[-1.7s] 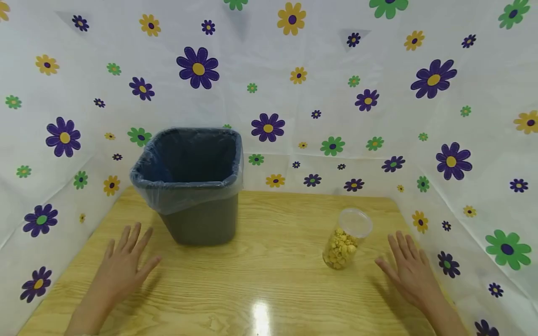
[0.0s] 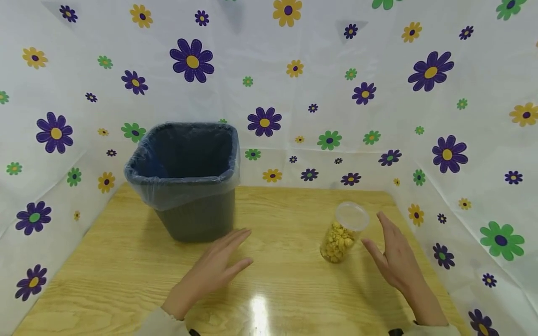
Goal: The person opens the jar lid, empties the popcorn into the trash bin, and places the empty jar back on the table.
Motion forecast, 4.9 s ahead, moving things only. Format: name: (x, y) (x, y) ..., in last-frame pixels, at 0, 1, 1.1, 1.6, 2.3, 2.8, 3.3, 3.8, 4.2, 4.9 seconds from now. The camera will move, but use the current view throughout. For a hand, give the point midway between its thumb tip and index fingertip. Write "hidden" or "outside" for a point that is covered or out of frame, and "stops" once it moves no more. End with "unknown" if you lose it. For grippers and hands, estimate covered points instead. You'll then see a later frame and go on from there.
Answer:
clear plastic popcorn jar: (341, 234) (341, 234) (341, 234) (341, 234) (329, 238) (327, 234) (321, 232) (309, 232) (301, 236) (292, 242)
translucent round jar lid: (352, 216) (352, 216) (352, 216) (352, 216) (344, 219) (343, 215) (339, 214) (332, 215) (327, 219) (321, 231)
left hand: (253, 242) (307, 232) (311, 232) (322, 230) (325, 234) (323, 232) (317, 232) (305, 232) (300, 237) (290, 241)
right hand: (368, 223) (360, 215) (359, 215) (353, 214) (343, 218) (342, 215) (337, 214) (329, 214) (324, 217) (318, 221)

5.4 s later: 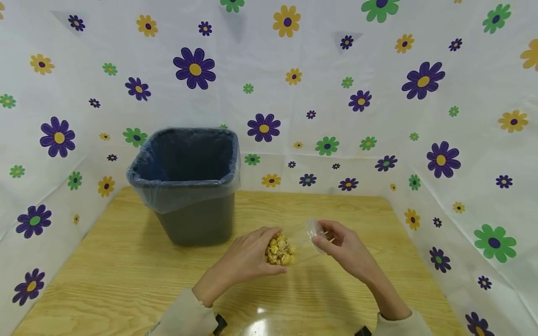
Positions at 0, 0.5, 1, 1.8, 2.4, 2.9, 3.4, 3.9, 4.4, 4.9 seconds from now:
translucent round jar lid: (316, 236) (316, 236) (316, 235) (315, 228) (313, 233) (312, 226) (315, 231) (313, 231) (311, 230) (311, 235)
right hand: (315, 228) (313, 229) (312, 228) (307, 221) (309, 230) (319, 214) (314, 213) (310, 219) (309, 223) (308, 230)

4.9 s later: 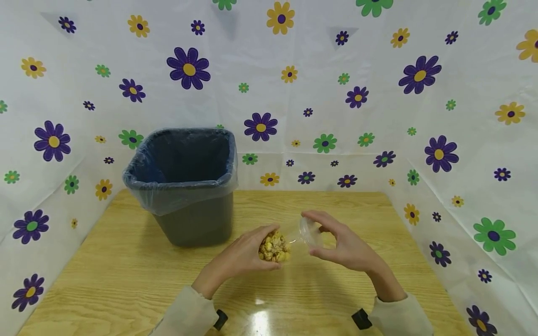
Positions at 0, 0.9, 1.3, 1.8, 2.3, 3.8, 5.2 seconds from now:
translucent round jar lid: (309, 234) (307, 227) (310, 233) (310, 236) (310, 234) (310, 236) (334, 229)
left hand: (282, 242) (278, 237) (278, 239) (278, 241) (279, 242) (280, 245) (269, 244)
right hand: (306, 229) (319, 213) (310, 218) (307, 222) (308, 223) (306, 230) (330, 223)

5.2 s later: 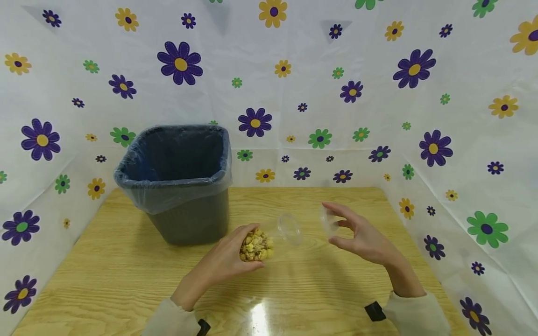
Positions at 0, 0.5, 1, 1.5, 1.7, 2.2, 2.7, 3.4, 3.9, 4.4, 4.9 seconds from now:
clear plastic popcorn jar: (266, 241) (255, 242) (250, 244) (248, 248) (248, 248) (251, 249) (249, 250) (247, 250) (238, 247) (229, 247) (223, 249)
translucent round jar lid: (329, 225) (339, 224) (343, 230) (342, 237) (340, 239) stops
left hand: (264, 241) (254, 242) (248, 244) (247, 248) (247, 248) (249, 249) (247, 250) (246, 250) (238, 246) (229, 247) (223, 249)
right hand: (325, 220) (334, 220) (338, 225) (337, 232) (337, 234) (336, 236) (336, 238) (336, 239) (335, 228) (322, 214) (285, 197)

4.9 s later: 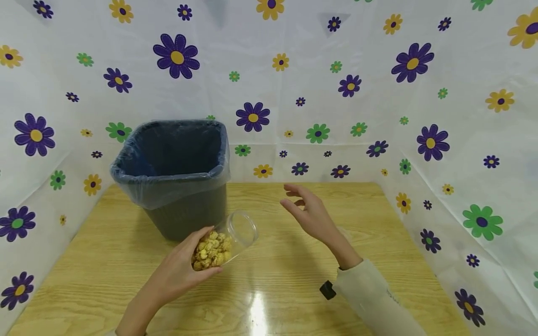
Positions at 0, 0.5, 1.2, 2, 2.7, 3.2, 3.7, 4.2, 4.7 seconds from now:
clear plastic popcorn jar: (222, 245) (217, 246) (194, 238) (188, 240) (172, 226) (121, 191) (105, 162) (108, 149) (116, 142)
left hand: (222, 244) (216, 246) (196, 239) (190, 241) (174, 227) (128, 196) (106, 164) (108, 145) (115, 143)
right hand: (284, 192) (254, 170) (233, 156) (221, 160) stops

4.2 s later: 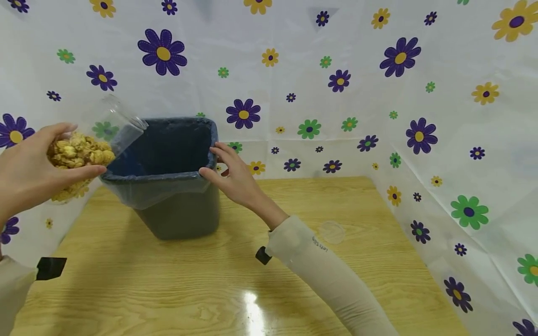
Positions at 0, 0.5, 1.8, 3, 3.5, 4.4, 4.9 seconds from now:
clear plastic popcorn jar: (92, 149) (101, 141) (113, 145) stops
left hand: (92, 145) (100, 143) (112, 148) (115, 149) (111, 147) stops

